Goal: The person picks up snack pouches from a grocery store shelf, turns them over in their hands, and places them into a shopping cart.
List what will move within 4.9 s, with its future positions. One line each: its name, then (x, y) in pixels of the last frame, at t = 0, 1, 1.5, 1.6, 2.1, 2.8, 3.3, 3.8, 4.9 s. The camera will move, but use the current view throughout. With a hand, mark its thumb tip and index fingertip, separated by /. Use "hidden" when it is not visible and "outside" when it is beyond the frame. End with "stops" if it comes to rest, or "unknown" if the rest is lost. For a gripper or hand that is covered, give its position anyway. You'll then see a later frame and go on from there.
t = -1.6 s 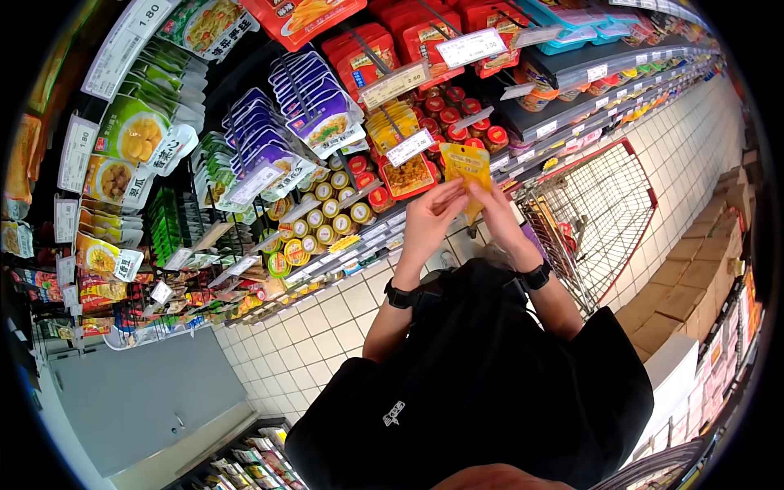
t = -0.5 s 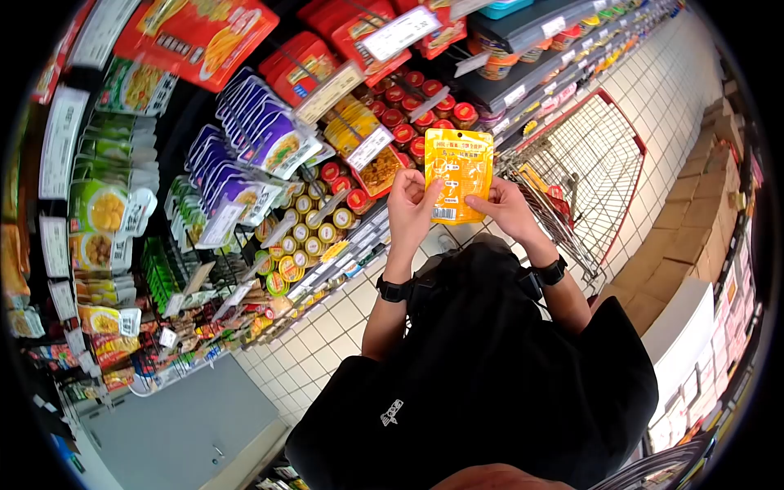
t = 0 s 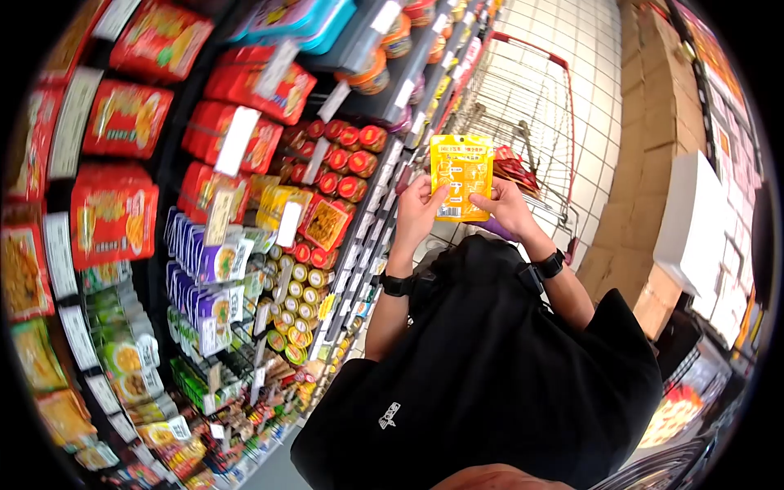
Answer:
yellow snack pouch: (461, 179) (538, 198) (544, 185) (544, 185) hidden hidden hidden hidden hidden
yellow snack pouch: hidden hidden hidden hidden hidden (276, 222) (276, 222) (279, 220) (303, 234)
left hand: (446, 189)/(444, 185) (523, 192)/(518, 206) (517, 190)/(517, 204) (513, 190)/(513, 203) (447, 191)/(457, 200) (318, 250)/(318, 244) (294, 233)/(275, 234) (297, 237)/(275, 234) (303, 241)/(306, 241)
right hand: (472, 197)/(467, 186) (546, 203)/(538, 207) (546, 206)/(536, 210) (546, 206)/(536, 209) (513, 185)/(502, 189) (343, 208)/(337, 212) (302, 201)/(294, 187) (305, 207)/(296, 188) (313, 210)/(317, 209)

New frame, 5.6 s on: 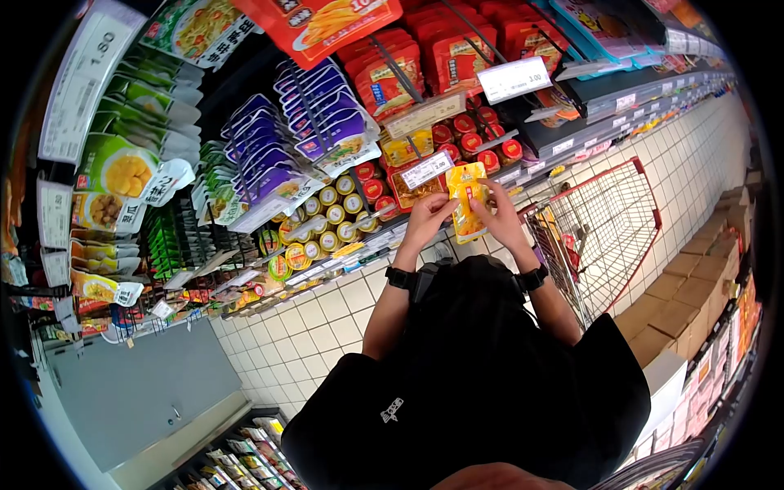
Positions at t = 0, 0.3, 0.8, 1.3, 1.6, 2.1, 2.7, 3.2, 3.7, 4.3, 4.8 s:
yellow snack pouch: (468, 201) (491, 208) (529, 223) (567, 249) (588, 273) (596, 304) (593, 310) (603, 304) hidden hidden hidden
left hand: (456, 202)/(457, 203) (480, 211)/(481, 202) (514, 228)/(500, 205) (553, 249)/(549, 244) (578, 265)/(576, 262) (591, 297)/(589, 291) (592, 300)/(589, 296) (592, 297)/(585, 286) (590, 281)/(588, 277) (513, 231)/(520, 225) (428, 208)/(429, 197)
right hand: (476, 202)/(487, 180) (506, 203)/(485, 197) (553, 225)/(527, 215) (584, 255)/(569, 244) (595, 279)/(581, 280) (599, 314)/(590, 317) (594, 321)/(586, 319) (593, 321)/(586, 318) (596, 309)/(588, 306) (563, 257)/(554, 256) (495, 209)/(487, 212)

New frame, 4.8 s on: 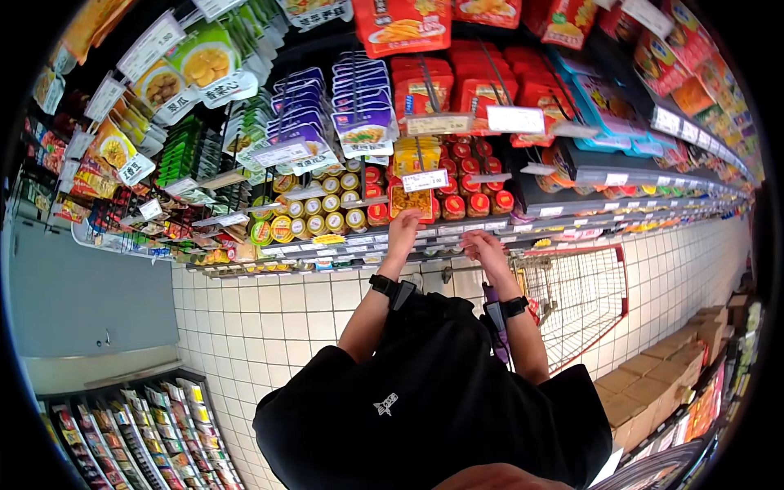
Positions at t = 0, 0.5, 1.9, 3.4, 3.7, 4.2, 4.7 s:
yellow snack pouch: (416, 163) (417, 164) (422, 193) (527, 271) (558, 317) (570, 366) (571, 377)
left hand: (415, 218)/(419, 210) (402, 182)/(392, 163) (405, 192)/(400, 194) (518, 254)/(518, 258) (559, 309)/(559, 307) (564, 362)/(566, 362) (561, 370)/(562, 362)
right hand: (472, 235)/(464, 235) (438, 184)/(441, 172) (443, 194)/(442, 194) (541, 282)/(550, 276) (559, 321)/(559, 308) (571, 376)/(568, 360) (570, 386)/(569, 374)

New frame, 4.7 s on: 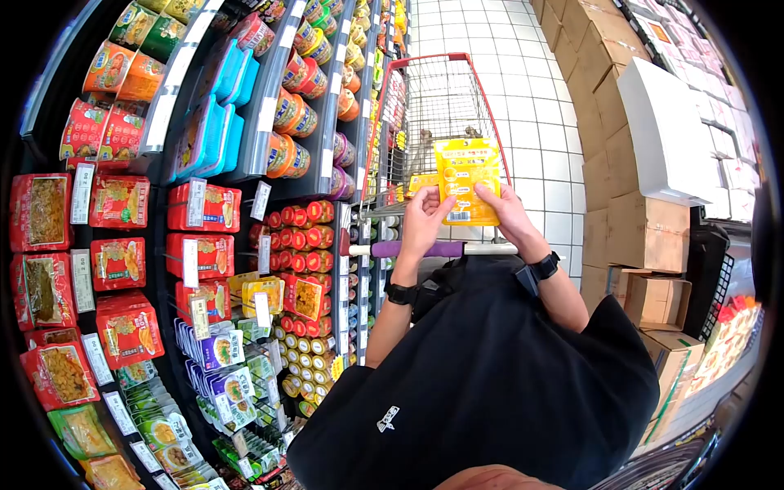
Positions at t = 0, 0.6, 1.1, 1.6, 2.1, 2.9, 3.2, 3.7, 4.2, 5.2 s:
yellow snack pouch: (468, 183) (469, 206) (464, 203) (455, 197) hidden hidden hidden hidden hidden hidden
left hand: (454, 199)/(447, 194) (457, 210)/(458, 218) (454, 209)/(458, 217) (446, 210)/(453, 212) (398, 216)/(407, 210) (298, 315)/(295, 309) (286, 321)/(282, 317) (273, 312)/(260, 320) (273, 308)/(261, 315) (275, 319)/(277, 321)
right hand: (479, 184)/(468, 182) (482, 204)/(478, 207) (480, 207)/(475, 210) (480, 208)/(470, 213) (455, 201)/(447, 208) (321, 269)/(319, 274) (293, 282)/(292, 284) (279, 283)/(266, 272) (281, 277)/(276, 264) (279, 288)/(276, 286)

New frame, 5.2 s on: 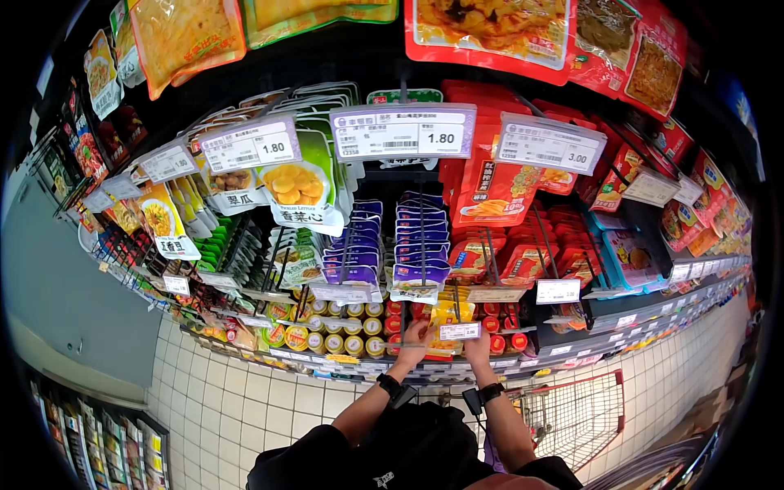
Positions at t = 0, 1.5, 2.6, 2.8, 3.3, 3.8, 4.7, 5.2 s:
yellow snack pouch: (452, 320) (530, 406) (575, 488) (572, 488) (565, 486) (564, 486) (546, 484) (536, 480)
left hand: (436, 330)/(428, 326) (514, 406)/(512, 402) (564, 486)/(581, 472) (565, 486)/(570, 476) (561, 479)/(560, 477) (555, 479)/(556, 476) (542, 478)/(550, 465) (539, 473)/(537, 467)
right hand: (466, 331)/(467, 326) (531, 412)/(548, 400) outside/(578, 477) outside/(574, 480) (567, 489)/(564, 482) outside/(560, 484) (549, 488)/(549, 482) (536, 487)/(532, 481)

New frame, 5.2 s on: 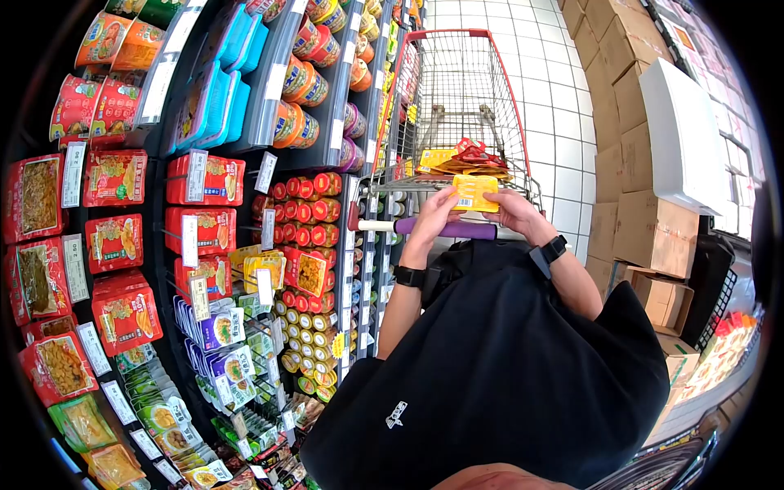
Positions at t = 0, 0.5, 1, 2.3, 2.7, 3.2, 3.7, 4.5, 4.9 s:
yellow snack pouch: (475, 192) (482, 186) (449, 175) hidden hidden hidden hidden hidden hidden
yellow snack pouch: hidden hidden hidden (264, 276) (264, 276) (270, 274) (276, 282) (282, 290) (293, 284)
left hand: (457, 196)/(457, 188) (460, 194)/(464, 189) (438, 193)/(443, 185) (281, 294)/(275, 292) (272, 284)/(263, 286) (281, 283)/(266, 288) (274, 295)/(268, 295) (278, 302)/(282, 300) (285, 295)/(289, 293)
right hand: (487, 192)/(480, 193) (493, 193)/(485, 191) (479, 191)/(469, 193) (283, 254)/(283, 256) (265, 262)/(255, 249) (273, 267)/(261, 251) (280, 265)/(275, 262) (281, 274)/(282, 272) (296, 263)/(297, 263)

